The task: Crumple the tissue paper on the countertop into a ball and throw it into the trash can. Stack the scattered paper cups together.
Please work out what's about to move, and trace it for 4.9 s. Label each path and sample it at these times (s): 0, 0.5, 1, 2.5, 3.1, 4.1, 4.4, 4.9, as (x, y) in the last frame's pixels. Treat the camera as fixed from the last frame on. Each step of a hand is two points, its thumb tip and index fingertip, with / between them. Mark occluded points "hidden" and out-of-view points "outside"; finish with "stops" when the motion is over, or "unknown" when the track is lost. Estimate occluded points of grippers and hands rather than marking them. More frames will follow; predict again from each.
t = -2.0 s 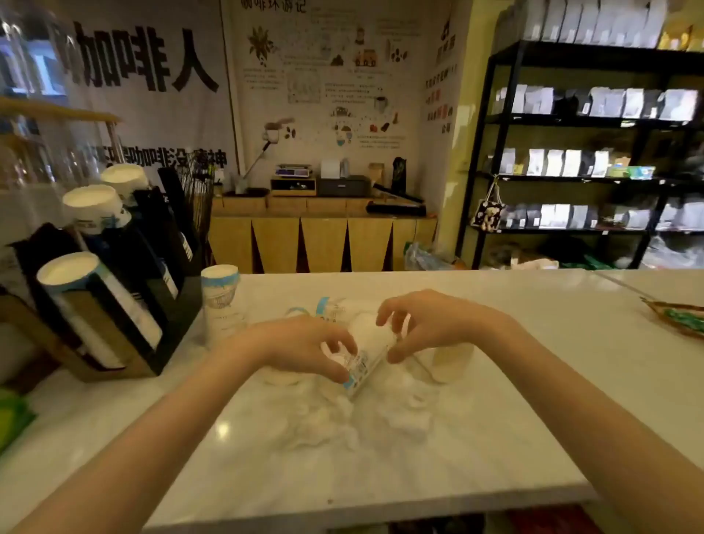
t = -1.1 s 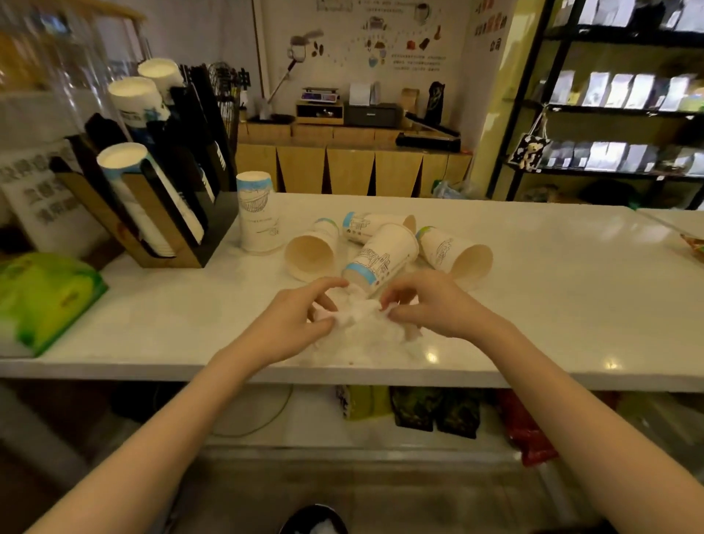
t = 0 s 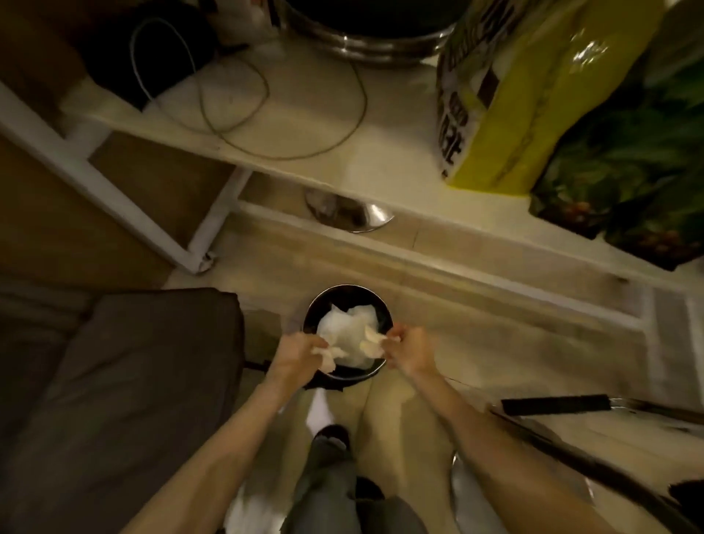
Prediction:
crumpled white tissue: (328, 356) (338, 341) hidden hidden hidden hidden hidden hidden
left hand: (317, 356)/(327, 344) (343, 351)/(336, 333) (378, 324)/(369, 279) unknown
right hand: (384, 346)/(382, 342) (369, 355)/(375, 337) (394, 312)/(398, 285) unknown

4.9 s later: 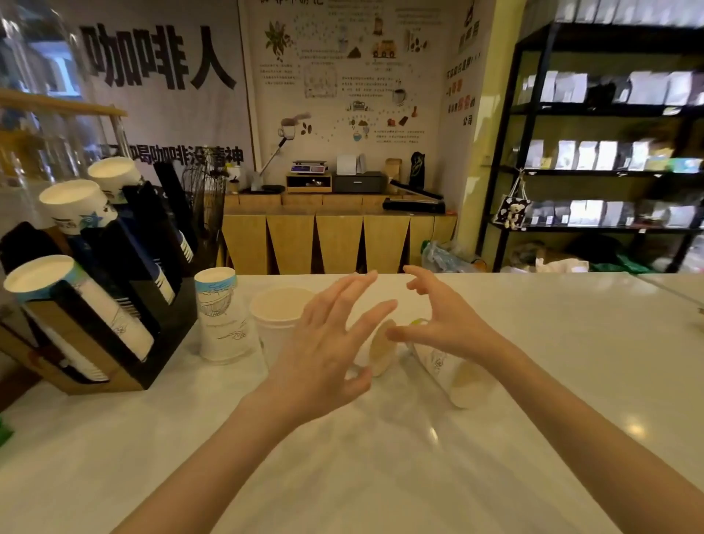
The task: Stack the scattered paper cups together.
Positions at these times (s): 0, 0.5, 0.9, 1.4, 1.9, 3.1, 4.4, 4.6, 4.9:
white paper cup with green band: (280, 336) (280, 336) (280, 336) (280, 336) (280, 336) (283, 352) (201, 231) (203, 257) (207, 283)
white paper cup with blue band: (374, 348) (360, 329) (383, 308) (303, 210) (285, 290) hidden hidden hidden hidden
white paper cup with green and blue band: (451, 369) (452, 352) (457, 347) (418, 279) (345, 185) (281, 293) hidden hidden hidden
white paper cup with blue band: (221, 314) (221, 314) (221, 314) (221, 314) (221, 314) (221, 314) (218, 329) (219, 335) hidden
left hand: (378, 373)/(392, 296) (389, 360)/(398, 300) (401, 329)/(393, 258) (330, 211)/(258, 148) (313, 299)/(273, 264) (303, 322)/(278, 260) (225, 289)/(191, 275) (229, 313)/(195, 304) (235, 332)/(206, 325)
right hand: (380, 331)/(402, 265) (434, 382)/(476, 318) (446, 368)/(486, 313) (420, 266)/(455, 237) (376, 159)/(405, 136) (294, 378)/(291, 320) (197, 234)/(224, 179) (197, 261)/(225, 208) (198, 289)/(222, 238)

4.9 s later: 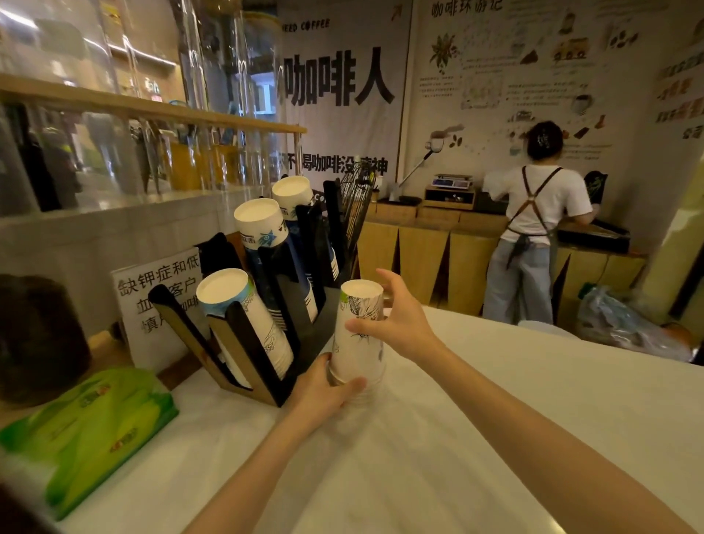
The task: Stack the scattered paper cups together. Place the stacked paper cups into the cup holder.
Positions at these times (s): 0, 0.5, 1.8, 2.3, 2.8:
white paper cup with green band: (359, 325) (360, 330) (158, 187) (173, 261) (188, 280)
left hand: (371, 378)/(342, 355) (378, 383)/(345, 350) (217, 256)/(179, 221) (226, 294)/(207, 264) (223, 280)/(195, 246)
right hand: (345, 323)/(376, 268) (358, 357)/(370, 337) (217, 239)/(231, 201) (249, 273)/(240, 273) (254, 298)/(257, 301)

